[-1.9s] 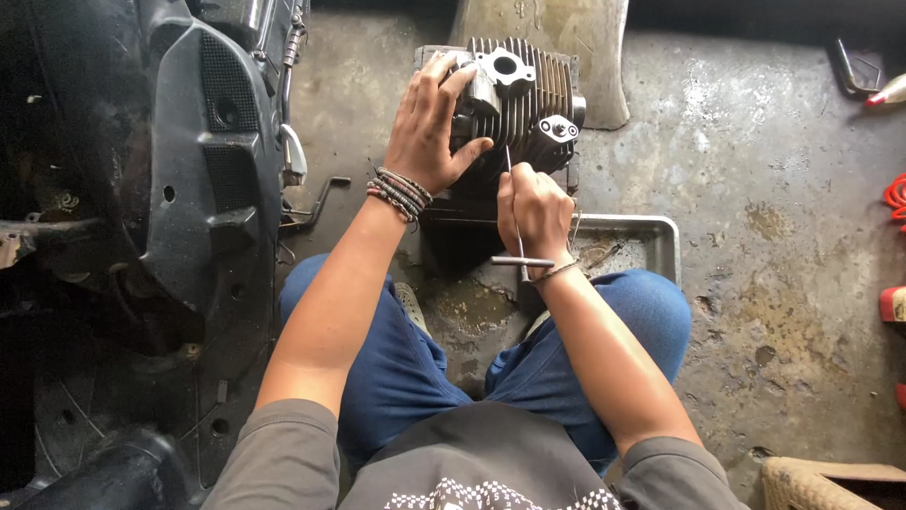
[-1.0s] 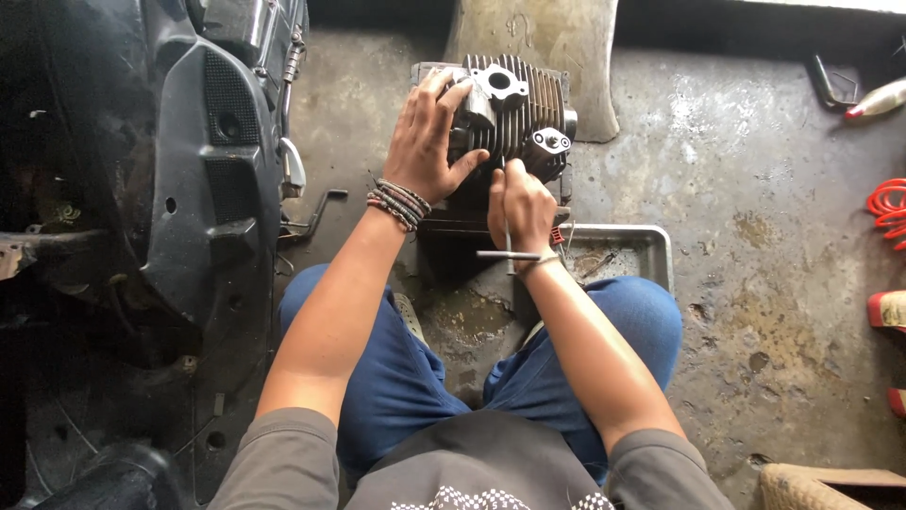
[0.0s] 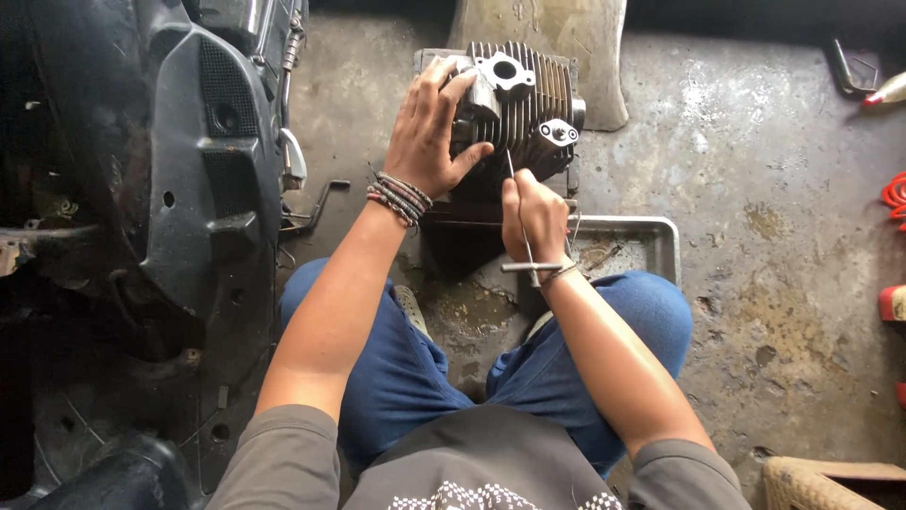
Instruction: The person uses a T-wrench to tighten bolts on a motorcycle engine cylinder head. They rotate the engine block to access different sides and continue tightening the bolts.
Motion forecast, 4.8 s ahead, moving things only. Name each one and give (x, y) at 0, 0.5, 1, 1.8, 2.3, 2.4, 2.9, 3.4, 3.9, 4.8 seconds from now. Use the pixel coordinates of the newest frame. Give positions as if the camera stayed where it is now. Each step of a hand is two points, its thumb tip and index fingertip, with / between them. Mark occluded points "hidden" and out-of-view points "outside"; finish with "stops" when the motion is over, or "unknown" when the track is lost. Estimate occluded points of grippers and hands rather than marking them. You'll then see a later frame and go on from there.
metal T-handle wrench: (525, 234) (519, 229) (512, 225) (503, 226) (513, 227) (527, 232) (536, 227) (515, 225) (505, 221) (516, 235)
right hand: (513, 183)/(514, 195) (510, 173)/(510, 182) (506, 168)/(511, 177) (503, 174)/(508, 186) (506, 175)/(514, 192) (512, 185)/(519, 198) (516, 178)/(514, 198) (504, 167)/(510, 181) (498, 168)/(505, 180) (505, 178)/(510, 193)

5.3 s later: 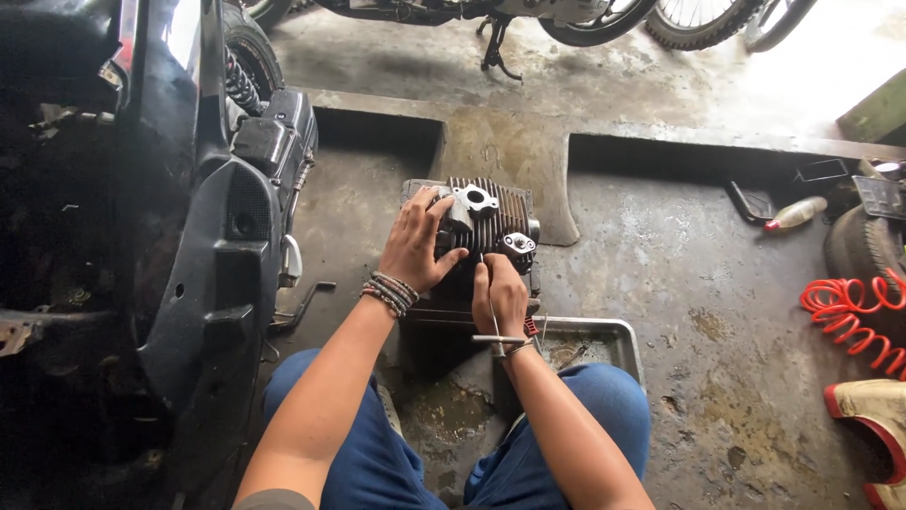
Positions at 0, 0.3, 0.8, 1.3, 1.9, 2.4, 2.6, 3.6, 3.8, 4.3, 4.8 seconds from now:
right hand: (482, 264)/(483, 265) (481, 274)/(478, 274) (477, 266)/(482, 268) (480, 270)/(485, 273) (476, 266)/(478, 269) (478, 260)/(480, 267) (477, 266)/(480, 274) (476, 260)/(479, 272) (476, 268)/(481, 279) (480, 263)/(483, 276) (480, 275)/(483, 291)

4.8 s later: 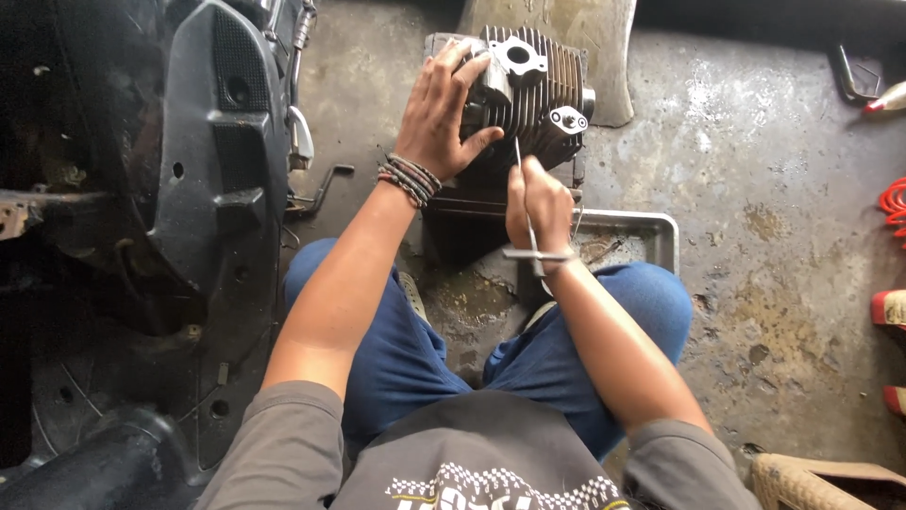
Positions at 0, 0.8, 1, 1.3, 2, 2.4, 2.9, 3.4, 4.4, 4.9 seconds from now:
metal T-handle wrench: (529, 224) (529, 212) (521, 216) (517, 214) (520, 220) (531, 218) (535, 208) (519, 206) stops
right hand: (519, 170)/(521, 191) (523, 154)/(525, 165) (515, 161)/(520, 171) (514, 158)/(518, 168) (513, 165)/(518, 180) (521, 162)/(524, 179) (524, 151)/(532, 137) (513, 150)/(520, 139) (513, 145)/(519, 150) (512, 144)/(521, 147)

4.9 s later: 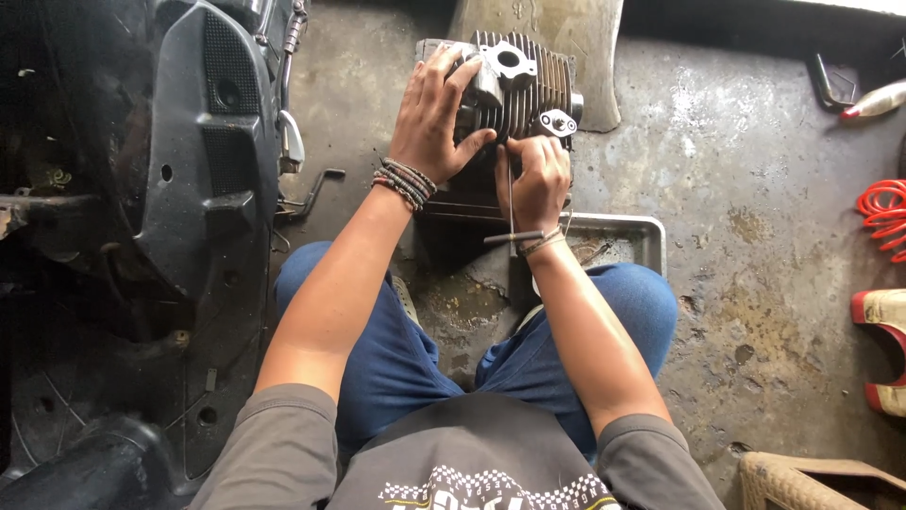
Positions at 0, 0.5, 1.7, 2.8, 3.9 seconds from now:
metal T-handle wrench: (511, 210) (514, 210) (510, 208) (595, 140) (560, 119)
finned engine cylinder head: (508, 102) (507, 100) (510, 101) (519, 82) (516, 62)
left hand: (502, 130)/(476, 60) (502, 130)/(476, 60) (501, 125)/(478, 56) (507, 76)/outside (493, 22)/outside
right hand: (502, 148)/(510, 151) (503, 150)/(509, 155) (504, 144)/(511, 146) (556, 99)/(555, 98) (531, 71)/(534, 76)

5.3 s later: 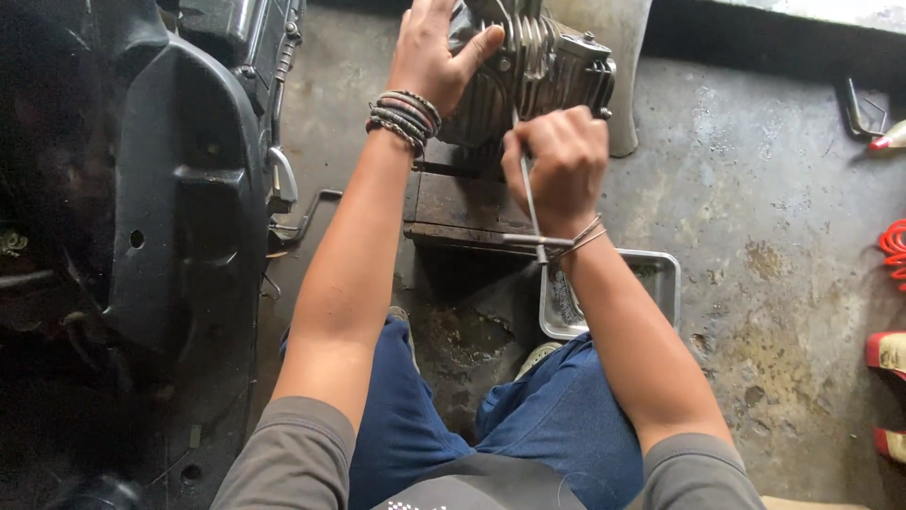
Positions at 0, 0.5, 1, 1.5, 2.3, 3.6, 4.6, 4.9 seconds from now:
metal T-handle wrench: (531, 201) (533, 200) (595, 195) (617, 156) (626, 154) (663, 179) (575, 176) (600, 169)
finned engine cylinder head: (515, 68) (516, 70) (513, 81) (519, 84) (511, 79) (526, 119) (518, 120) (518, 123)
left hand: (497, 33)/outside (498, 32)/outside (495, 29)/(460, 2) (489, 23)/(473, 29) (435, 63)/(416, 14) (475, 114)/(435, 57) (492, 129)/(441, 65) (492, 130)/(443, 62)
right hand: (516, 132)/(518, 141) (516, 131)/(520, 134) (588, 111)/(578, 99) (588, 97)/(616, 78) (587, 102)/(609, 77) (676, 90)/(664, 40) (556, 121)/(548, 124) (570, 121)/(555, 129)

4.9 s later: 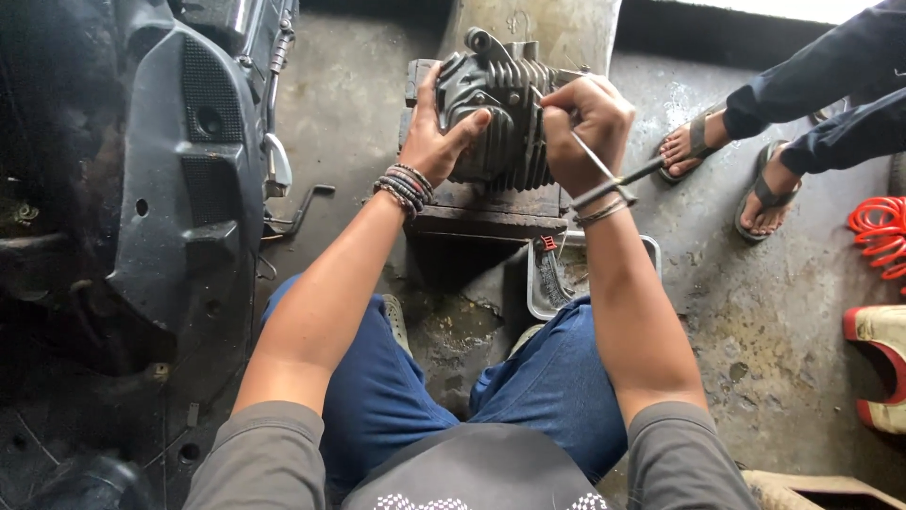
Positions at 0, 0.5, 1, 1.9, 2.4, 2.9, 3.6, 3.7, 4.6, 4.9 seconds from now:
metal T-handle wrench: (589, 152) (582, 134) (639, 152) (575, 161) (579, 165) (583, 205) (564, 214) (551, 224) (556, 185) (555, 189)
left hand: (487, 118)/(441, 58) (494, 125)/(449, 57) (482, 108)/(441, 54) (470, 100)/(431, 55) (471, 102)/(432, 56) (472, 103)/(434, 57) (477, 107)/(434, 62) (476, 106)/(436, 62) (481, 112)/(438, 60) (482, 111)/(438, 62)
right hand: (561, 107)/(546, 114) (553, 94)/(545, 112) (592, 102)/(588, 111) (544, 127)/(538, 137) (542, 131)/(534, 144) (548, 170)/(535, 166) (542, 166)/(533, 165) (536, 171)/(530, 174) (540, 128)/(529, 129) (537, 134)/(530, 130)

